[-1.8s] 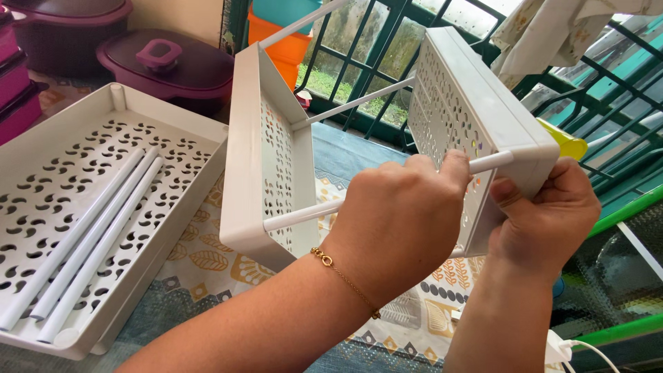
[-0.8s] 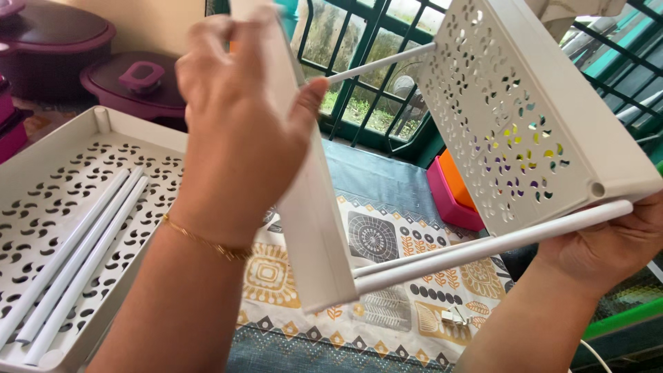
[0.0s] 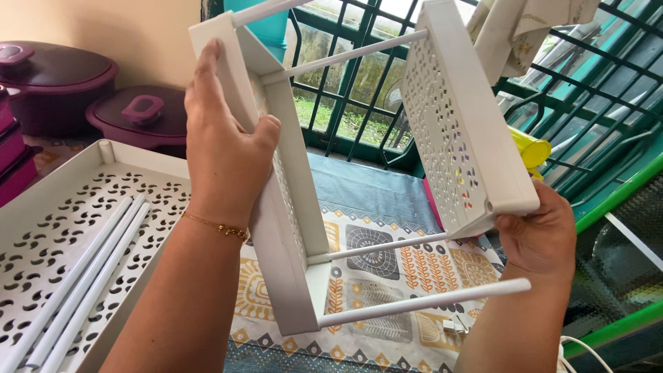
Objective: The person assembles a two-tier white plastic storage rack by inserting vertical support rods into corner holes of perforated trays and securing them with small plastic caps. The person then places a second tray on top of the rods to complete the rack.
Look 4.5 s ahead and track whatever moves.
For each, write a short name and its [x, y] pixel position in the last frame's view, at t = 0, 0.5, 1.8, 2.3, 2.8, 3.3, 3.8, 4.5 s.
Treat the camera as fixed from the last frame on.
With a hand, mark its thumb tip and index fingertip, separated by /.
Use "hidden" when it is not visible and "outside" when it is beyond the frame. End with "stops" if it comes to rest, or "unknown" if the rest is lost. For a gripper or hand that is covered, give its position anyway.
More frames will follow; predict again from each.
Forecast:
white perforated tray: [461, 124] [457, 108] [459, 140] [435, 156] [421, 149] [382, 143] [388, 149] [403, 148]
white perforated tray with four rods: [269, 181] [261, 168] [310, 203] [315, 240] [314, 234] [300, 248] [303, 248] [304, 242]
left hand: [265, 119]/[208, 40] [239, 114]/[179, 47] [284, 174]/[260, 143] [291, 148]/[291, 132] [438, 274]/[426, 238] [416, 269]/[427, 268] [427, 268]/[421, 296] [447, 266]/[435, 290]
right hand: [508, 220]/[507, 186] [490, 187]/[506, 169] [479, 218]/[483, 197] [459, 199]/[468, 176] [423, 201]/[455, 186] [374, 214]/[408, 203] [381, 218]/[433, 235] [416, 201]/[449, 224]

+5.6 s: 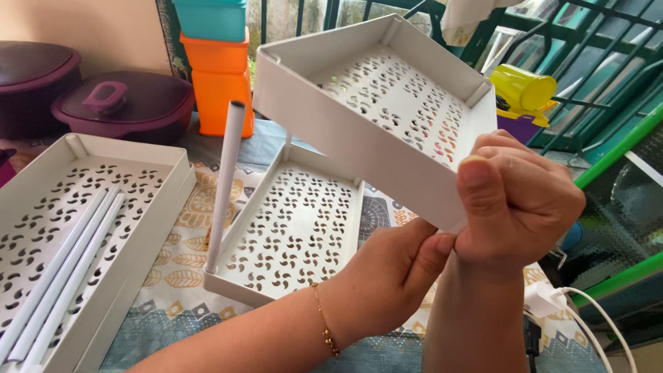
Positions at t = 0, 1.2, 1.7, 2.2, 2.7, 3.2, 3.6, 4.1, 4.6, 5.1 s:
white perforated tray: [383, 109] [526, 97] [508, 76] [505, 73] [476, 105] [433, 66] [429, 59] [418, 48] [411, 55] [363, 46]
white perforated tray with four rods: [293, 226] [287, 221] [277, 216] [276, 217] [273, 203] [276, 194] [256, 198] [243, 200] [242, 200] [252, 195]
left hand: [445, 243]/[448, 241] [471, 248]/[454, 251] [475, 258]/[454, 264] [473, 257]/[454, 263] [457, 231]/[435, 242] [445, 206]/[431, 219] [440, 192]/[427, 205] [435, 171]/[435, 188] [423, 164]/[422, 181] [415, 158]/[402, 191]
right hand: [499, 170]/[491, 190] [638, 187]/[609, 146] [632, 205]/[590, 178] [630, 197]/[571, 191] [600, 157]/[533, 180] [588, 136]/[514, 170] [576, 110]/[515, 158] [547, 101]/[499, 138] [527, 97]/[487, 131] [505, 69]/[456, 117]

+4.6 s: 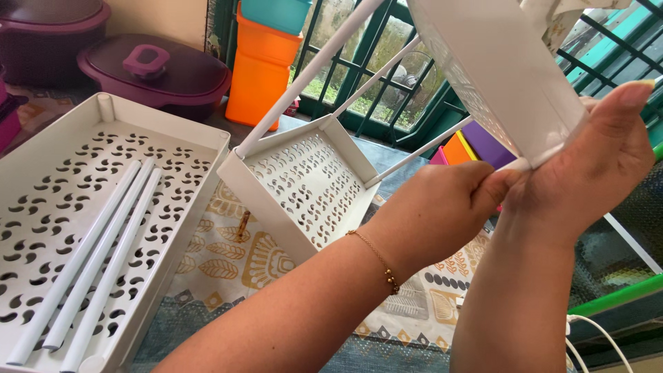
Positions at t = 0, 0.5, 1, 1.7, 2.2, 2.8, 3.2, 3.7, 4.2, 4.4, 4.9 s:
white perforated tray: [497, 73] [462, 57] [458, 53] [449, 73] [424, 86] [458, 85] [499, 92] [526, 94] [530, 94] [527, 89] [519, 83]
white perforated tray with four rods: [302, 189] [323, 185] [323, 179] [320, 189] [360, 231] [372, 204] [367, 197] [344, 182] [343, 175] stops
left hand: [511, 176]/[488, 192] [500, 169]/[469, 198] [500, 174]/[466, 200] [493, 200]/[469, 213] [404, 162]/[370, 133] [487, 181]/[489, 159] [507, 157]/[504, 145] [495, 163]/[529, 116] [491, 155]/[517, 113] [497, 145]/[517, 112] [500, 143]/[495, 134]
right hand: [618, 130]/[553, 154] [609, 101]/[532, 137] [576, 106]/[524, 139] [491, 137]/[496, 143] [512, 138]/[517, 137] [518, 137]/[536, 119] [507, 159]/[572, 116] [542, 142]/[614, 112] [541, 142]/[616, 109] [535, 145]/[633, 100] [526, 138]/[616, 95]

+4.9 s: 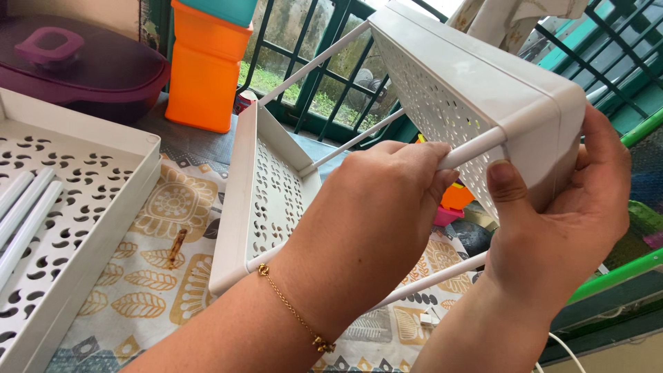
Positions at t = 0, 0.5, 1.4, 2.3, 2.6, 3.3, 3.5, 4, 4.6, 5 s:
white perforated tray: [471, 104] [471, 102] [431, 88] [421, 83] [408, 63] [500, 43] [500, 49] [491, 59] [490, 61] [444, 65]
white perforated tray with four rods: [269, 199] [269, 198] [268, 261] [297, 255] [292, 227] [293, 232] [287, 237] [286, 242] [297, 239] [301, 222]
left hand: [449, 173]/[444, 160] [454, 172]/[448, 160] [376, 128]/[370, 88] [189, 54]/[202, 77] [228, 67]/[233, 93] [473, 206]/[469, 177] [485, 224]/[482, 182] [467, 219]/[473, 179] [473, 237]/[472, 207] [432, 229]/[428, 203]
right hand: [479, 165]/[570, 121] [478, 166]/[564, 126] [564, 190]/[557, 169] [567, 172]/[576, 141] [521, 159]/[535, 131] [577, 190]/[656, 121] [560, 193]/[642, 124] [507, 187]/[619, 122] [517, 215]/[623, 124] [461, 179]/[546, 112]

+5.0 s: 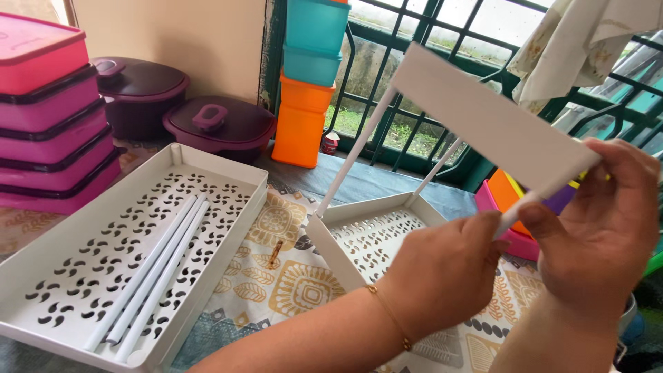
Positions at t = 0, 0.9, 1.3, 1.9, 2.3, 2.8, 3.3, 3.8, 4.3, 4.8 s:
white perforated tray: [489, 119] [471, 140] [490, 152] [500, 156] [502, 151] [505, 155] [522, 155] [515, 153] [507, 152] [491, 158]
white perforated tray with four rods: [381, 243] [415, 245] [423, 268] stops
left hand: [495, 248]/[491, 225] [374, 210]/[372, 204] [368, 172]/[345, 153] [450, 72]/[431, 29] [454, 69]/[414, 41] [442, 102]/[416, 72] [480, 94]/[455, 47] [569, 137]/[544, 83] [605, 137]/[589, 79] [543, 205]/[570, 169]
right hand: [510, 203]/[585, 148] [524, 174]/[527, 164] [543, 193]/[545, 182] [621, 190]/[605, 171] [642, 189]/[613, 173] [647, 194]/[620, 179] outside/[644, 181] [653, 194]/[630, 179] [648, 193]/[625, 178] [607, 199]/[608, 195]

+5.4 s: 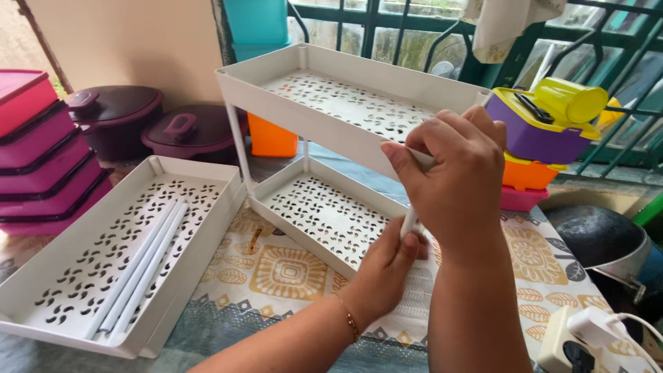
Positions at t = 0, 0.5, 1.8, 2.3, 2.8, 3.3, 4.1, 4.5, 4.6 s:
white perforated tray: [352, 106] [332, 117] [319, 124] [316, 122] [350, 116] [386, 115] [397, 130] stops
white perforated tray with four rods: [326, 220] [321, 222] [317, 232] [319, 231] [320, 229] [363, 227] [373, 247] stops
left hand: [411, 235]/[415, 229] [409, 241]/[413, 265] [414, 248]/[419, 273] [412, 246]/[418, 271] [409, 243]/[420, 265] [371, 223]/[383, 242] [314, 197]/[329, 207] stops
right hand: [390, 151]/[419, 158] [427, 125]/[417, 146] [373, 140]/[353, 85] [367, 131]/[346, 78] [447, 99]/[424, 110] [461, 156]/[457, 143] [441, 119]/[413, 76] [418, 136]/[399, 83] [423, 115]/[407, 60]

